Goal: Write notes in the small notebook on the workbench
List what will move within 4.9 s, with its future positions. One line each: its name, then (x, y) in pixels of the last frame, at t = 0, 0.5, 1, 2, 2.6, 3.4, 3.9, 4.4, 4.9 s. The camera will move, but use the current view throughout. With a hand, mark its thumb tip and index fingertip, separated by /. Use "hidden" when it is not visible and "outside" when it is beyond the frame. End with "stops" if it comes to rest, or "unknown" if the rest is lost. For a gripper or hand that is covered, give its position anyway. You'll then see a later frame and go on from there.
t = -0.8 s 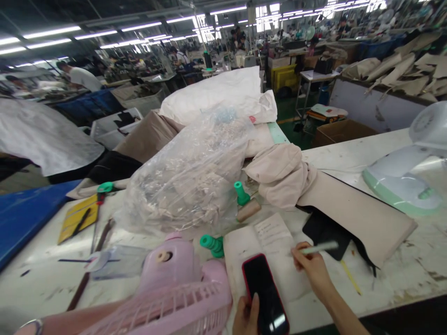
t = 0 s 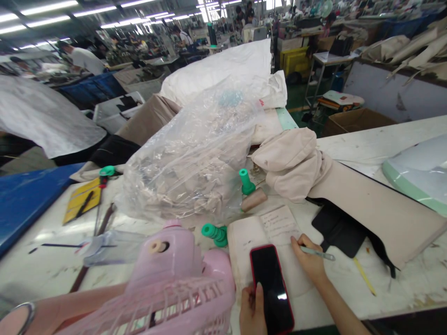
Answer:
smartphone in red case: (271, 288) (267, 291) (268, 294) hidden (257, 271) (254, 273) stops
pale green pen: (314, 252) (316, 253) (319, 263) (327, 264) (323, 265) (321, 243) (321, 245) stops
left hand: (259, 284)/(260, 293) (253, 292)/(257, 303) (252, 294)/(256, 302) unknown
right hand: (292, 239)/(301, 252) (294, 240)/(303, 253) (300, 245)/(299, 240) (305, 246)/(298, 243) (303, 245)/(297, 242) (297, 231)/(301, 239) (298, 233)/(303, 244) stops

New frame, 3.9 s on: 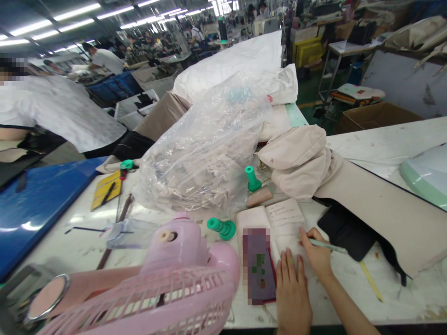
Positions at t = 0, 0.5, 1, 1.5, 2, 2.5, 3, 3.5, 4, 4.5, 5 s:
left hand: (302, 278)/(300, 256) (296, 265)/(293, 245) (297, 266)/(293, 246) (297, 267)/(293, 246) (294, 277)/(291, 256) (276, 284)/(277, 265) (276, 296)/(287, 279) (285, 302)/(292, 291) (290, 305)/(293, 292) (288, 314)/(295, 299) (302, 313)/(296, 297)

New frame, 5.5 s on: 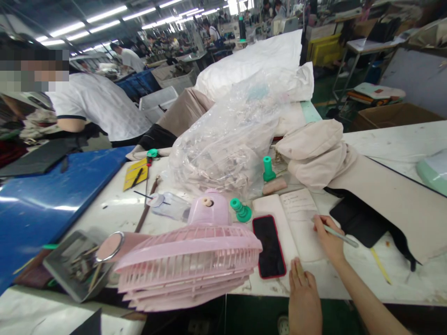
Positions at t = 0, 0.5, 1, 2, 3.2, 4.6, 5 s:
pale green pen: (336, 234) (317, 254) (317, 258) (317, 260) (317, 259) (319, 255) (321, 261)
left hand: (314, 283)/(306, 272) (298, 288)/(301, 262) (311, 287)/(303, 265) (315, 289)/(305, 267) (311, 292)/(306, 270) (313, 289)/(303, 269) (315, 289)/(306, 266)
right hand: (316, 220)/(316, 223) (293, 242)/(299, 250) (294, 245)/(302, 257) (293, 245)/(301, 258) (296, 244)/(303, 257) (297, 244)/(305, 258) (297, 248)/(304, 261)

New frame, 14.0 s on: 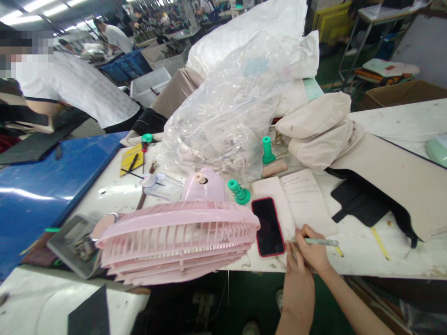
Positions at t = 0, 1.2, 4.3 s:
pale green pen: (317, 241) (336, 202) (282, 197)
left hand: (309, 266)/(307, 244) (308, 264)/(303, 257) (264, 247)/(247, 238)
right hand: (296, 230)/(304, 243) (314, 192)/(319, 204) (288, 247)/(276, 218)

